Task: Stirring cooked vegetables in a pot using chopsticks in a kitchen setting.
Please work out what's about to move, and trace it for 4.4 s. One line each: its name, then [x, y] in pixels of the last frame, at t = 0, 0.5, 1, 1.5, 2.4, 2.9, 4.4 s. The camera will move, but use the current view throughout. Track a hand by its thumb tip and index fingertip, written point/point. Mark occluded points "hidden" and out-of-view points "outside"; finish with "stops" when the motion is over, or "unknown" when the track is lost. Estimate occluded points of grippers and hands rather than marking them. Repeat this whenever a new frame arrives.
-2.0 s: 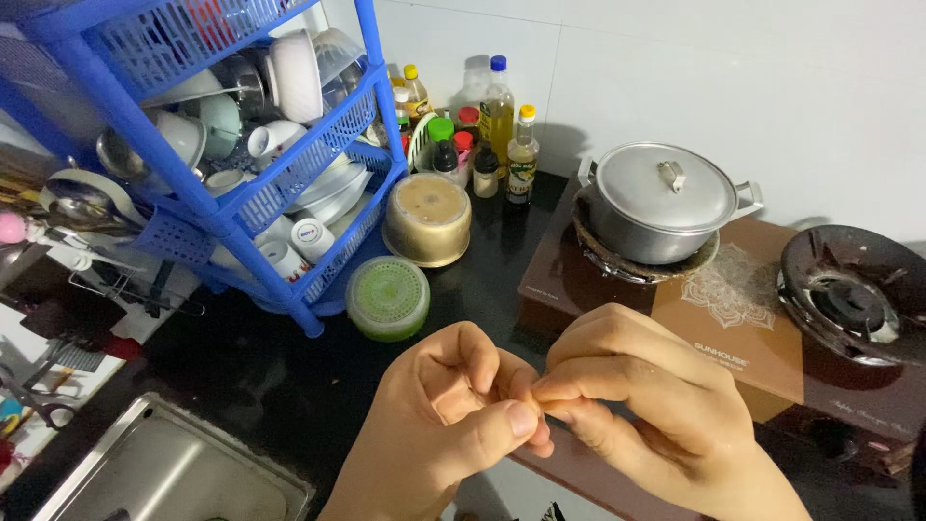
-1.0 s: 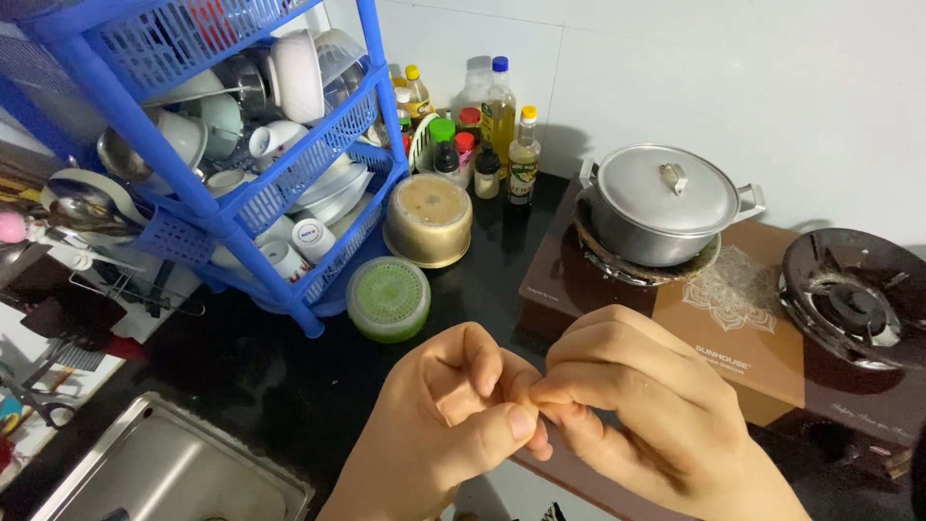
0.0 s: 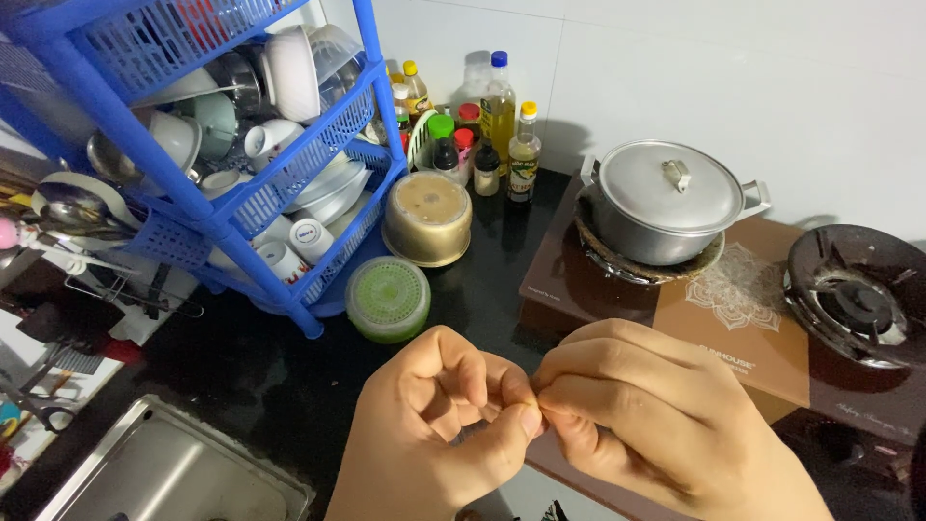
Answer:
left hand: [527, 425]/[475, 400] [527, 422]/[476, 400] [515, 428]/[480, 389] [524, 421]/[475, 391] [538, 426]/[485, 408] [538, 426]/[491, 402] [400, 494]/[384, 468]
right hand: [532, 419]/[553, 395] [542, 388]/[554, 394] [550, 403]/[566, 391] [541, 417]/[556, 394] [538, 403]/[555, 397] [537, 393]/[557, 392] outside/[376, 500]

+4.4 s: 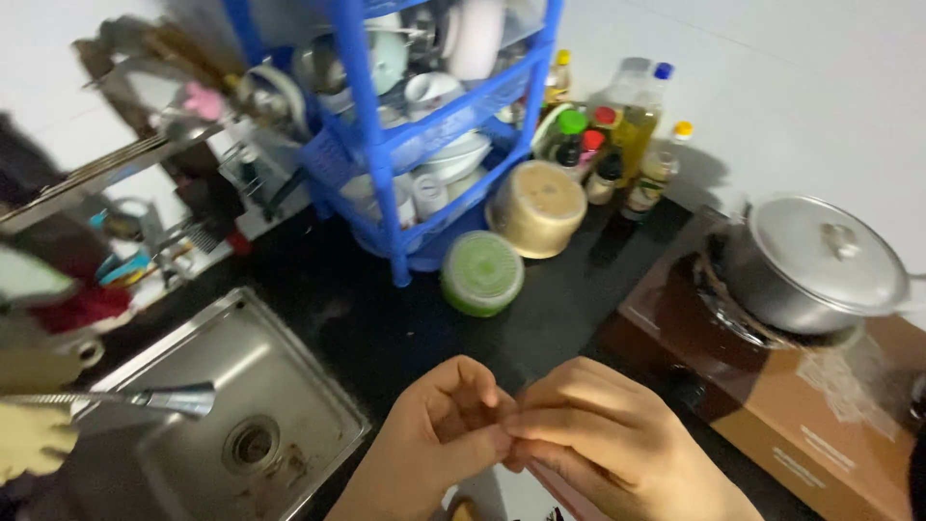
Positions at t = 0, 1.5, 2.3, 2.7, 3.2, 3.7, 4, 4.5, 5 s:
left hand: [506, 436]/[490, 408] [448, 444]/[447, 426] [545, 399]/[532, 387] [570, 372]/[553, 355] [636, 308]/[616, 280] [673, 318]/[631, 291] [674, 319]/[635, 292] [680, 321]/[644, 295] [677, 322]/[645, 296]
right hand: [515, 456]/[514, 430] [458, 468]/[436, 430] [565, 407]/[564, 382] [591, 370]/[600, 354] [670, 331]/[677, 298] [683, 334]/[692, 304] [678, 333]/[695, 309] [684, 334]/[699, 301] [691, 329]/[703, 313]

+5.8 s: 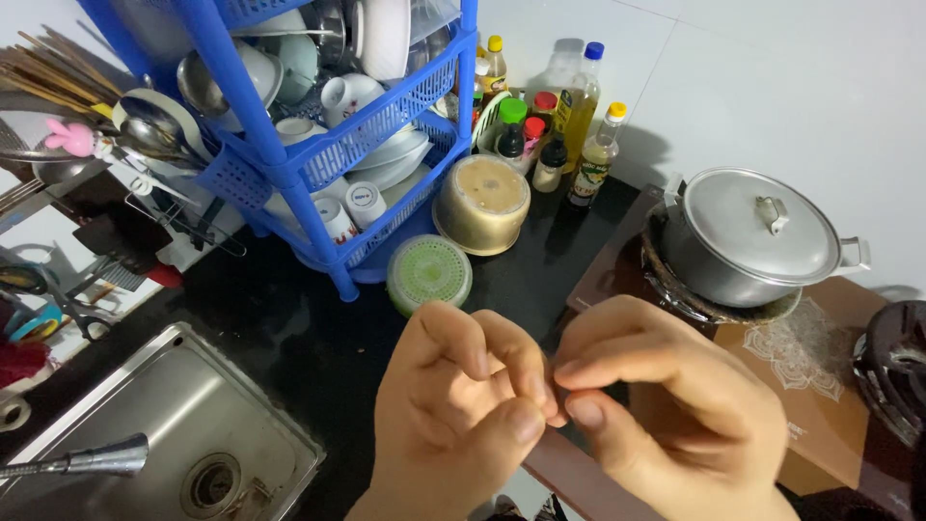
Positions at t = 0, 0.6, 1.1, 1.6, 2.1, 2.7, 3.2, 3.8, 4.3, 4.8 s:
left hand: [537, 413]/[483, 366] [550, 405]/[499, 371] [548, 413]/[507, 369] [550, 408]/[513, 354] [554, 410]/[511, 356] [546, 397]/[516, 343] [544, 387]/[502, 339] [545, 384]/[506, 342] [536, 376]/[495, 332] [535, 374]/[490, 338]
right hand: [576, 407]/[574, 376] [562, 405]/[580, 377] [560, 403]/[586, 387] [579, 387]/[584, 360] [588, 451]/[579, 383] [582, 399]/[581, 361] [582, 417]/[600, 365] [561, 377]/[590, 360] [568, 394]/[574, 353] [560, 389]/[599, 367]

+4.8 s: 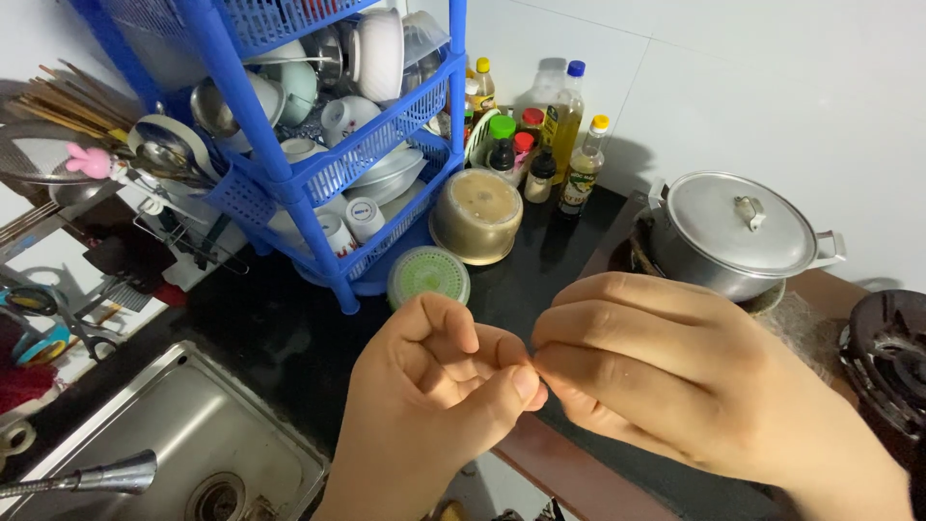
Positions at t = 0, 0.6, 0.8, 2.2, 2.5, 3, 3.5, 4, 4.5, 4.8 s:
left hand: [516, 378]/[472, 346] [517, 380]/[469, 343] [520, 382]/[468, 351] [521, 381]/[474, 337] [528, 404]/[489, 348] [536, 410]/[488, 370] [538, 415]/[491, 406] [539, 407]/[498, 381] [537, 397]/[491, 376] [539, 394]/[498, 376]
right hand: [532, 388]/[567, 364] [545, 379]/[551, 354] [545, 391]/[547, 354] [552, 363]/[564, 354] [570, 379]/[580, 367] [572, 397]/[579, 379] [569, 405]/[584, 386] [564, 403]/[572, 376] [555, 404]/[574, 368] [553, 401]/[597, 375]

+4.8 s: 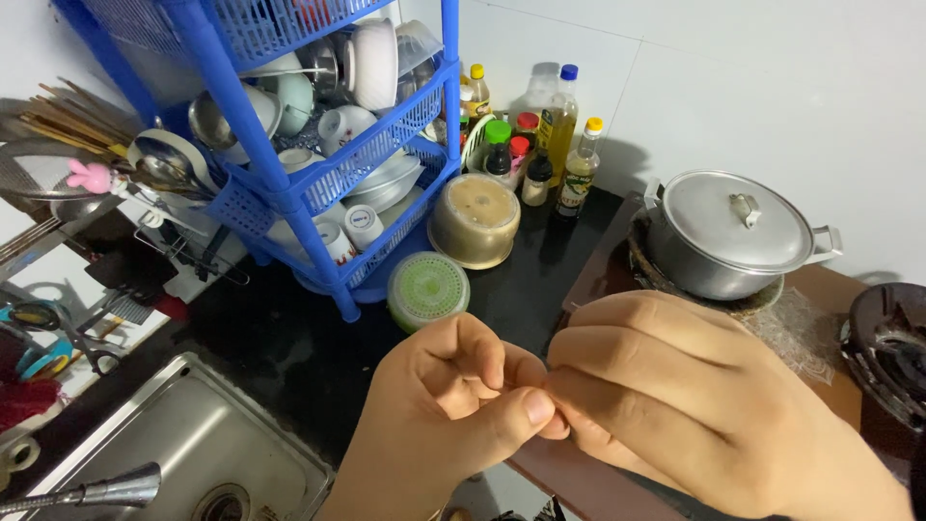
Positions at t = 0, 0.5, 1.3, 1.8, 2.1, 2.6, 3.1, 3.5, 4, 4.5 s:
left hand: [531, 400]/[490, 383] [525, 396]/[483, 379] [534, 425]/[484, 390] [538, 439]/[480, 428] [537, 444]/[480, 433] [537, 444]/[482, 430] [528, 447]/[481, 427] [530, 447]/[481, 431] [537, 426]/[499, 395] [528, 405]/[493, 382]
right hand: [544, 406]/[585, 377] [547, 409]/[571, 370] [561, 415]/[567, 388] [564, 426]/[562, 400] [561, 432]/[558, 407] [560, 434]/[555, 412] [559, 437]/[561, 412] [560, 441]/[556, 417] [563, 426]/[560, 394] [549, 426]/[549, 387]

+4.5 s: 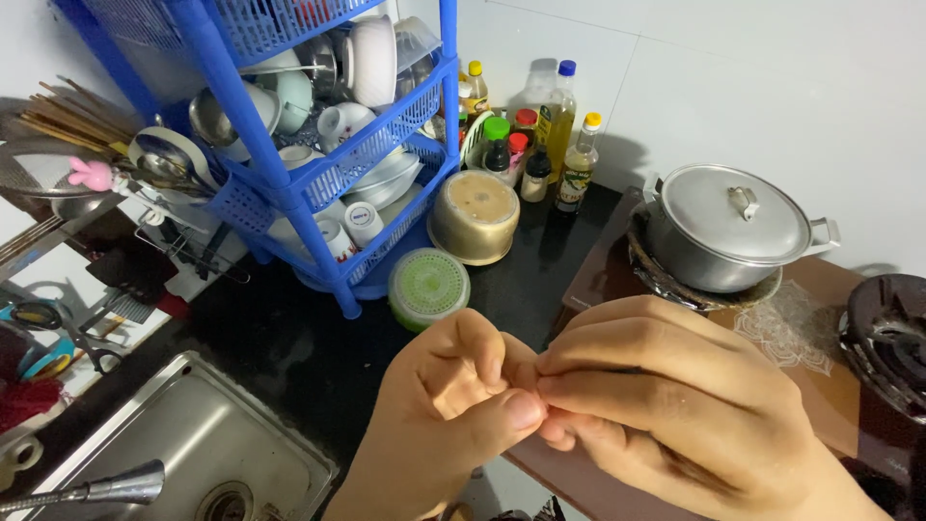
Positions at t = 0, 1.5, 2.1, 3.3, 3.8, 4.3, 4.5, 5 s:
left hand: [528, 404]/[493, 380] [531, 396]/[495, 388] [523, 375]/[495, 364] [522, 395]/[491, 362] [520, 399]/[489, 364] [523, 399]/[474, 377] [483, 408]/[446, 392] outside
right hand: [549, 426]/[549, 387] [536, 422]/[557, 378] [541, 386]/[553, 366] [544, 381]/[554, 364] [545, 389]/[553, 366] [532, 421]/[531, 375] [496, 439]/[505, 397] outside

